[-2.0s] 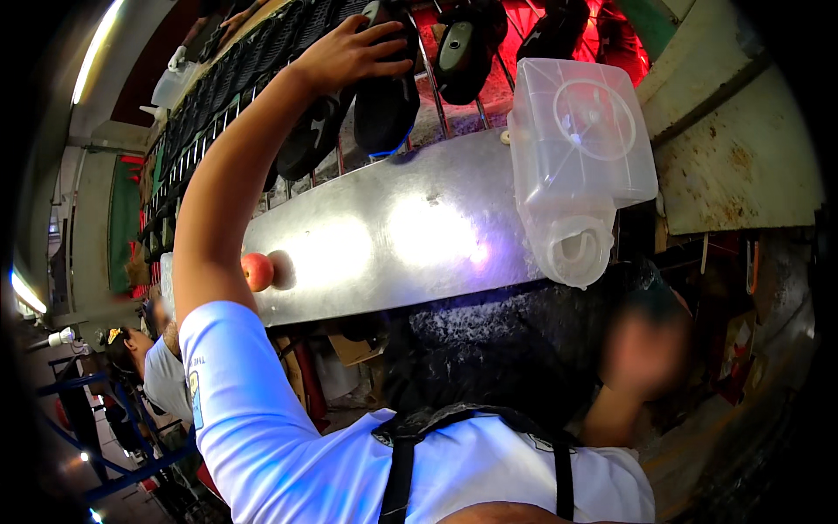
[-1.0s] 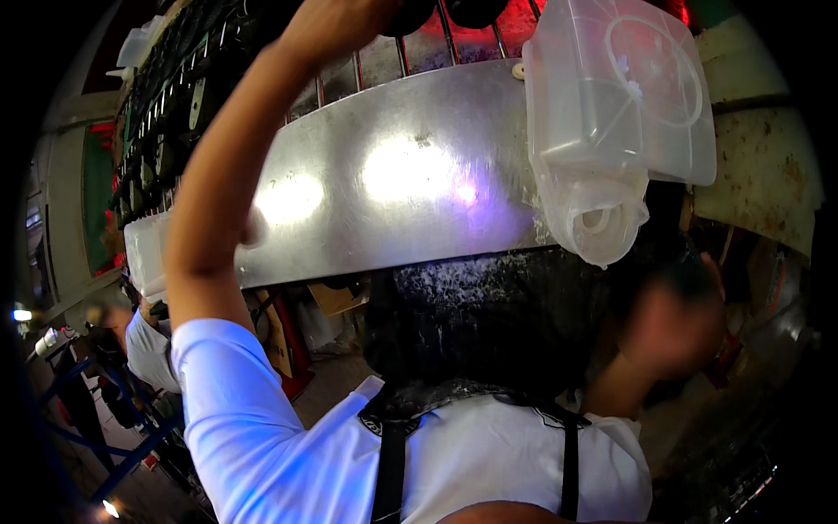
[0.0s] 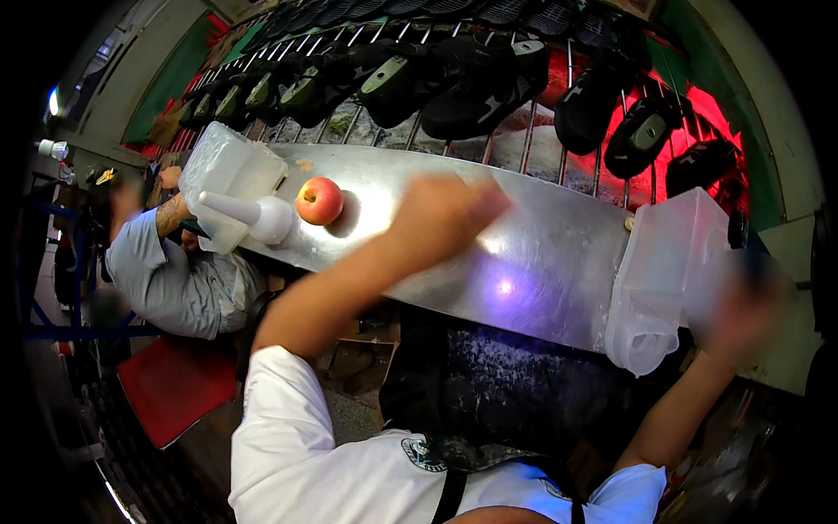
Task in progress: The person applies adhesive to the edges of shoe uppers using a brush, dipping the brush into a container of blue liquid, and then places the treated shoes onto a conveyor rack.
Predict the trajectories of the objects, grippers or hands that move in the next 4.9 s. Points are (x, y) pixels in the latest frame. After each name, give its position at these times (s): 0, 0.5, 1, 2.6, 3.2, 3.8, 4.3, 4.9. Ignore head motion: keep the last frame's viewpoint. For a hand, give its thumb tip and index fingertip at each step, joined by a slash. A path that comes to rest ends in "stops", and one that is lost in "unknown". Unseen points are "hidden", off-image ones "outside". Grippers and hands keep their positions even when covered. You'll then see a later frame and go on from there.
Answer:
black and grey shoe upper with blue line: (318, 88) (305, 88) (338, 25) (422, 172) (446, 317) stops
teal and blue glue brush: (753, 262) (748, 265) (742, 251) (654, 357) (628, 395) (547, 407) (557, 387) (586, 332)
left hand: (499, 207)/(493, 202) (357, 66)/(361, 44) (348, 48)/outside (462, 248)/(465, 197) (412, 332)/(456, 275) (478, 380)/(470, 385) (466, 372)/(463, 381) (460, 386)/(463, 399)
right hand: (748, 274)/(756, 257) (768, 294)/(764, 269) (767, 265)/(753, 254) (651, 364)/(655, 344) (644, 396)/(636, 382) (553, 422)/(557, 388) (557, 391)/(566, 366) (579, 340)/(586, 320)

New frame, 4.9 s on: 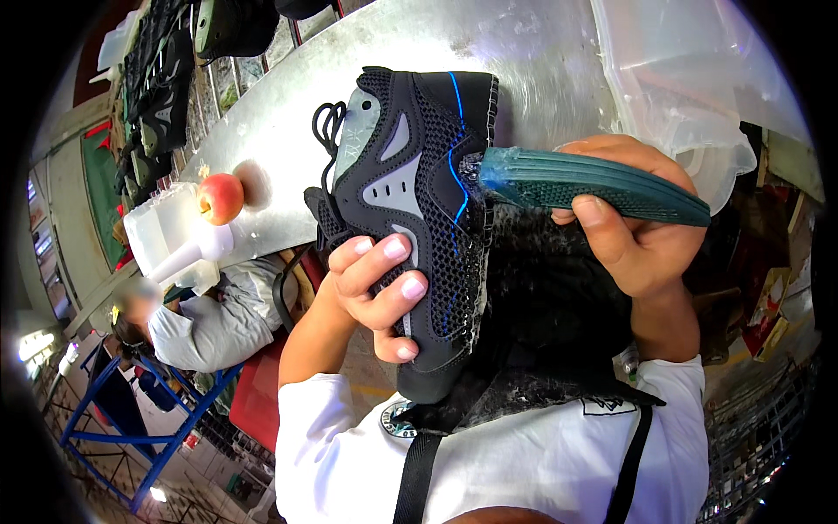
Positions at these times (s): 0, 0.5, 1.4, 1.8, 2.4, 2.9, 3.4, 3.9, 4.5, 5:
black and grey shoe upper with blue line: (419, 216) (423, 215) (417, 218) (417, 220) (427, 234) (440, 243) (450, 278) (446, 289) (468, 297) (479, 296)
teal and blue glue brush: (585, 183) (601, 173) (570, 277) (571, 308) (570, 366) (575, 410) (597, 393) (598, 443) (627, 426) (601, 489)
left hand: (445, 308)/(407, 364) (443, 307)/(423, 356) (446, 300)/(415, 352) (445, 300)/(417, 357) (441, 291)/(433, 351) (445, 288)/(445, 351) (437, 278)/(424, 293) (422, 252)/(408, 260) (446, 257)/(451, 263) (453, 219)/(459, 211)
right hand: (577, 201)/(576, 161) (575, 180)/(579, 153) (564, 292)/(563, 241) (563, 315)/(572, 272) (560, 372)/(580, 328) (565, 414)/(594, 378) (627, 402)/(600, 372) (620, 441)/(634, 396) (615, 437)/(639, 404) (584, 513)/(621, 462)

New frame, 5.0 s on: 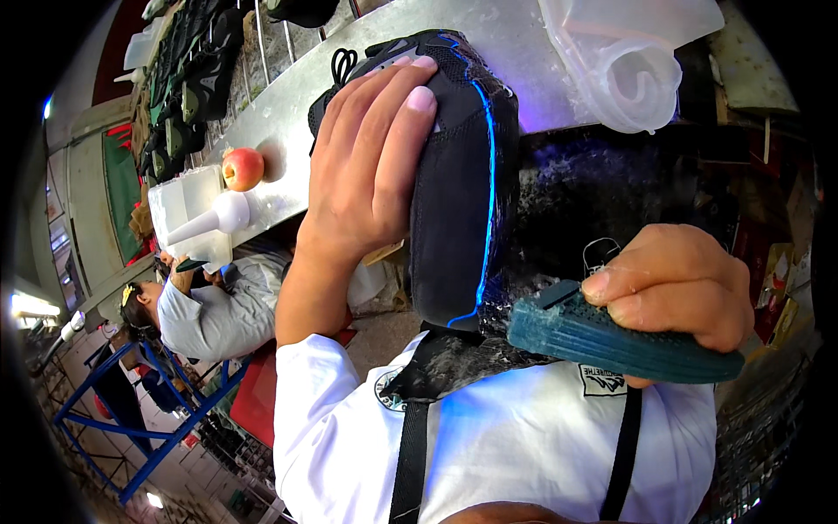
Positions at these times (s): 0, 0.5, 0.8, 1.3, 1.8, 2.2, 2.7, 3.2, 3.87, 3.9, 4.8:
black and grey shoe upper with blue line: (456, 170) (480, 117) (500, 67) (482, 17) (399, 8) (412, 14) (415, 27) (400, 40) (395, 43) (395, 43) (379, 28)
teal and blue glue brush: (613, 341) (677, 334) (774, 237) (765, 130) (579, 101) outside (595, 61) (549, 85) (525, 111) (526, 113) (550, 43)
left hand: (434, 121)/(428, 80) (457, 115)/(448, 5) (460, 99)/outside (436, 96)/outside (399, 114)/outside (390, 124)/outside (388, 102)/outside (402, 86)/outside (399, 73)/outside (398, 69)/outside (393, 87)/outside
right hand: (602, 385)/(624, 297) (651, 368)/(712, 291) (766, 284)/(793, 190) (757, 187)/(754, 65) (598, 113)/(567, 55) (681, 16)/outside (629, 87)/(580, 49) (568, 111)/(539, 77) (534, 122)/(512, 91) (534, 124)/(513, 94) (571, 58)/(535, 31)

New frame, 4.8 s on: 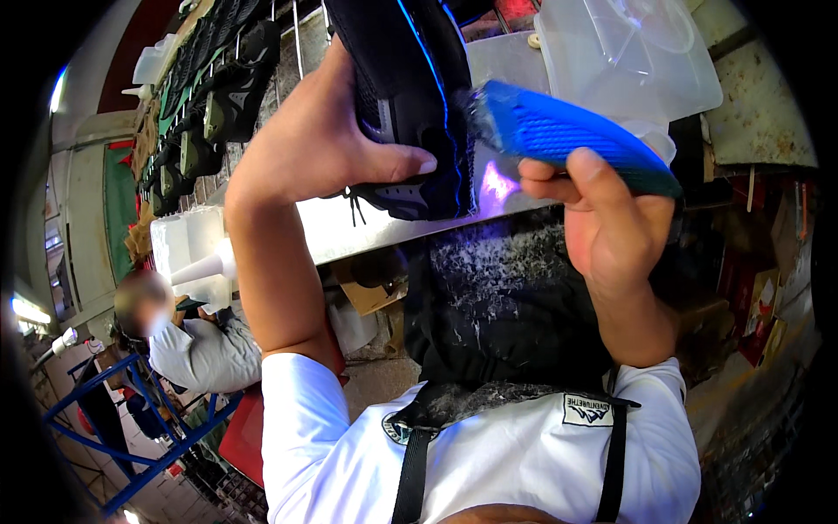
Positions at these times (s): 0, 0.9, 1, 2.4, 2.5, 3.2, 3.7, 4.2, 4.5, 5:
black and grey shoe upper with blue line: (409, 98) (313, 192) (315, 199) (441, 226) (438, 227) (436, 230) (438, 232) (433, 237) (429, 225) (430, 214)
teal and blue glue brush: (574, 138) (667, 178) (662, 170) (622, 194) (615, 234) (606, 285) (617, 303) (640, 323) (651, 319) (690, 257)
left hand: (418, 162)/(401, 47) (371, 232)/(350, 175) (365, 232)/(334, 172) (401, 276)/(397, 105) (403, 279)/(393, 104) (402, 256)/(388, 101) (396, 236)/(389, 101) (382, 204)/(386, 107) (370, 180)/(387, 111) (346, 169)/(395, 149)
right hand: (591, 154)/(560, 123) (664, 177)/(668, 166) (658, 178)/(661, 159) (639, 234)/(629, 157) (618, 261)/(620, 197) (607, 319)/(605, 264) (622, 337)/(616, 280) (642, 375)/(638, 294) (691, 334)/(661, 295) (694, 266)/(650, 243)

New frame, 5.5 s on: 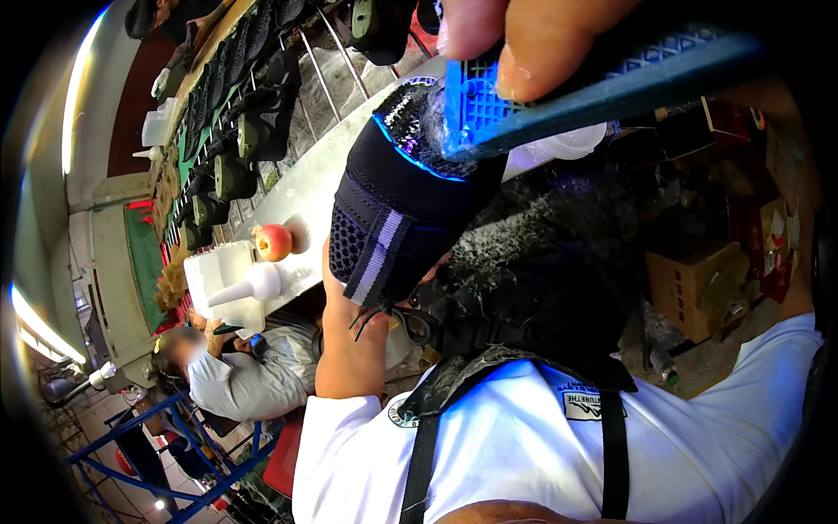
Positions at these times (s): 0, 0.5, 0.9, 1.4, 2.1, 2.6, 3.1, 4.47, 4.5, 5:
black and grey shoe upper with blue line: (412, 190) (397, 208) (423, 219) (430, 233) (432, 249) (284, 262) (307, 82) hidden hidden hidden
teal and blue glue brush: (589, 98) (583, 93) (586, 95) (576, 120) (615, 132) (648, 86) (649, 135) (613, 127) (608, 129) (569, 140)
left hand: (357, 213)/(383, 195) (423, 265)/(447, 250) (458, 304)/(482, 287) (481, 304)/(491, 283) (483, 296)/(487, 265) (366, 201)/(346, 159) (284, 71)/(286, 35) (468, 170)/(444, 134) (479, 182)/(451, 139) (475, 215)/(469, 173)
right hand: (544, 103)/(494, 104) (563, 105)/(514, 104) (572, 98)/(522, 93) (609, 127)/(566, 107) (629, 145)/(594, 118) (681, 93)/(665, 90) (683, 142)/(662, 126) (603, 138)/(606, 107) (598, 140)/(603, 109) (574, 153)/(570, 118)

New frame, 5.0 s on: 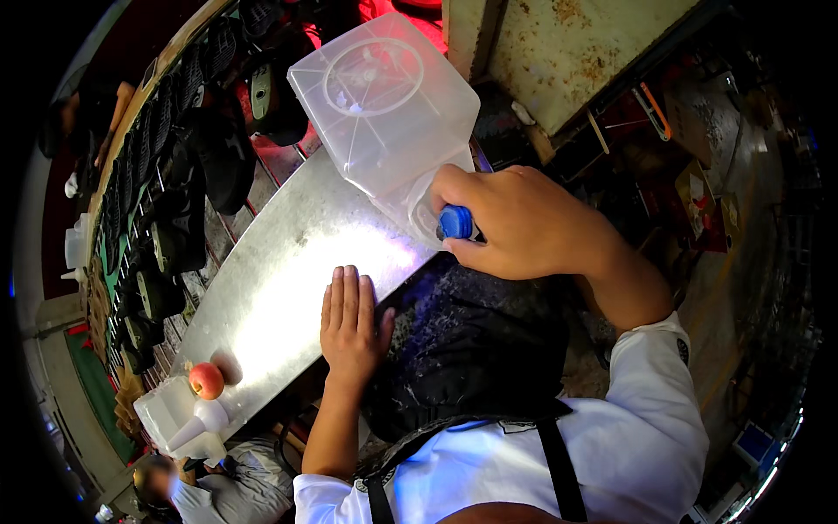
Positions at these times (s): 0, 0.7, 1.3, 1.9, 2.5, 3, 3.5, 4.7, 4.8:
teal and blue glue brush: (456, 223) (453, 227) (448, 208) (443, 199) stops
left hand: (384, 310)/(365, 275) (378, 309)/(363, 275) (379, 308)/(363, 275) (373, 308)/(358, 275) (373, 305)/(370, 281) (353, 308)/(344, 287) (307, 318)/(298, 301) stops
right hand: (462, 239)/(451, 204) (468, 246)/(450, 220) (456, 228)/(436, 176) (502, 160)/(489, 123) (475, 249)/(477, 237) (422, 335)/(411, 328) (543, 215)/(543, 206) (541, 169)/(538, 160) (539, 170)/(536, 163)

